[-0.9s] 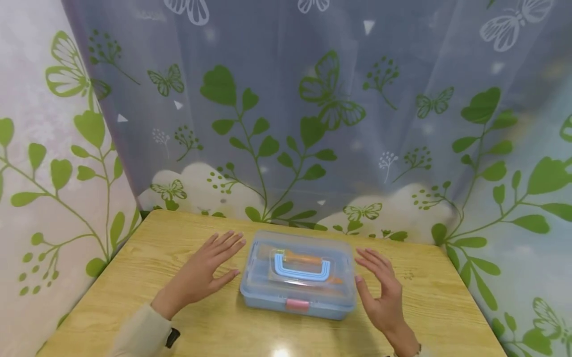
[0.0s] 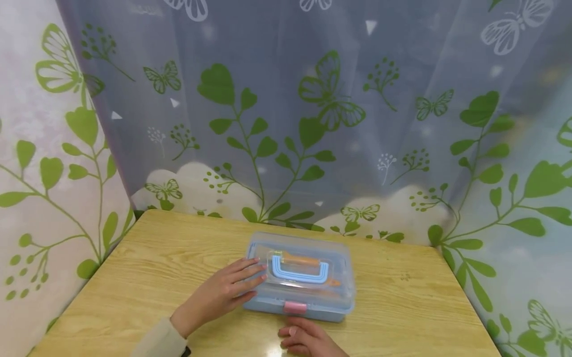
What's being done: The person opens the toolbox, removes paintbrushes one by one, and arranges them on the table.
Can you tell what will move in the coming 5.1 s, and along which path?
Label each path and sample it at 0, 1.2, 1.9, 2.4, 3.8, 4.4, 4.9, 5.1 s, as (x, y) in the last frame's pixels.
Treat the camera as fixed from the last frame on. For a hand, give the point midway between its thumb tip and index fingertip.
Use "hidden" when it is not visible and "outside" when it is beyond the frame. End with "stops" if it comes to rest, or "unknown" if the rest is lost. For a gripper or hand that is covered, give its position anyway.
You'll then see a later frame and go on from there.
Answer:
right hand: (288, 318) (295, 303) (294, 306) (293, 309) unknown

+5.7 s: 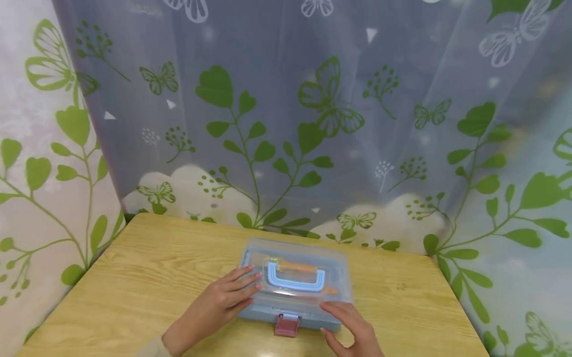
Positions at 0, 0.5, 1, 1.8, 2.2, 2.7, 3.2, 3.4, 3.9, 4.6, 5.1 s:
left hand: (260, 288) (260, 288) (260, 288) (258, 289) (256, 284) (257, 278) (254, 279) (250, 283) (237, 296) (227, 307) (230, 311)
right hand: (317, 308) (330, 299) (334, 297) (331, 296) (334, 295) (338, 290) (343, 282) (343, 279) (343, 273) (344, 261) (346, 249)

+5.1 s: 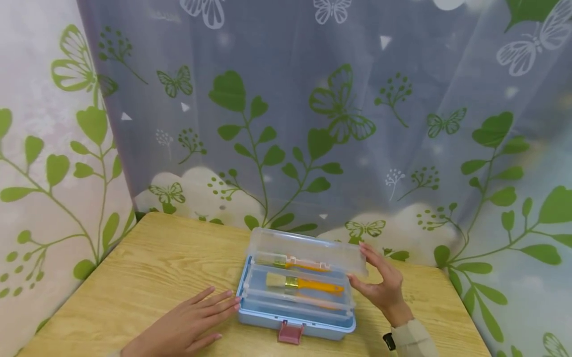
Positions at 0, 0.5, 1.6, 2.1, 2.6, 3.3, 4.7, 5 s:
left hand: (234, 313) (237, 313) (241, 313) (240, 315) (242, 314) (241, 321) (238, 332) (238, 336)
right hand: (353, 257) (352, 248) (354, 225) (359, 231) (353, 239) (347, 240) (345, 249) (344, 250)

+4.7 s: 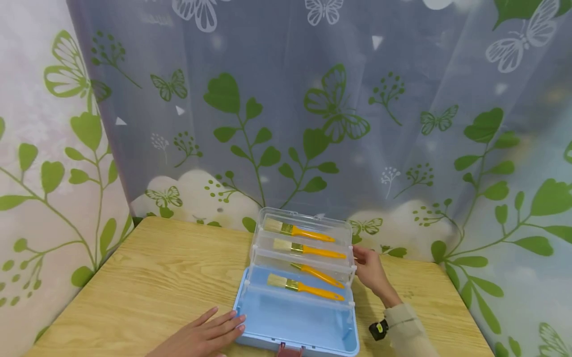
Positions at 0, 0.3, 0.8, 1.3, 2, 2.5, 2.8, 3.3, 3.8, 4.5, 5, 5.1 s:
right hand: (344, 247) (342, 248) (340, 253) (339, 256) (339, 258) (354, 243) (334, 252) (310, 275) (307, 276) (307, 281) stops

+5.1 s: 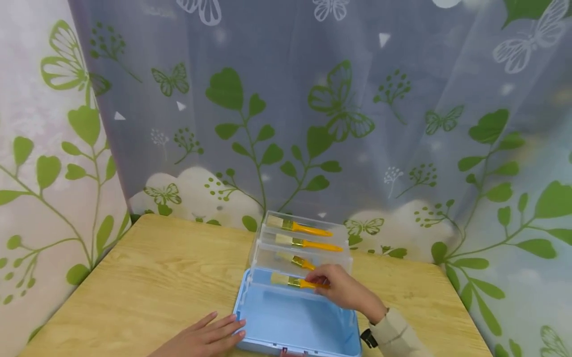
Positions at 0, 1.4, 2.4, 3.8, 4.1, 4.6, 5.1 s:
orange-handled paintbrush: (307, 285) (311, 274) (309, 274) (341, 277) (346, 280) (361, 284) (366, 286)
right hand: (308, 281) (313, 271) (312, 272) (338, 275) (345, 278) (360, 283) (363, 283)

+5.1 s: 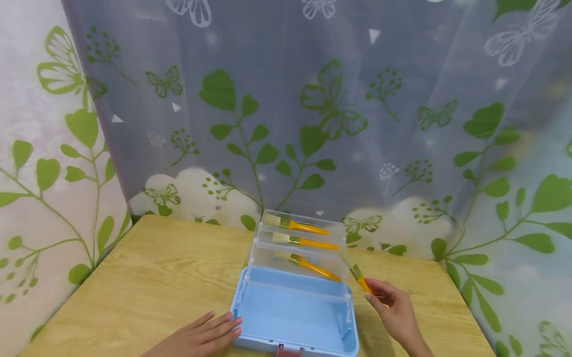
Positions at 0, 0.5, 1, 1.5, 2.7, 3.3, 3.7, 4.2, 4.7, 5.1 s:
orange-handled paintbrush: (363, 283) (366, 284) (367, 287) (369, 292) (364, 301) (365, 302) (366, 307) stops
right hand: (360, 280) (362, 280) (363, 283) (367, 291) (360, 300) (361, 301) (362, 295) (347, 278) (319, 269) (313, 267)

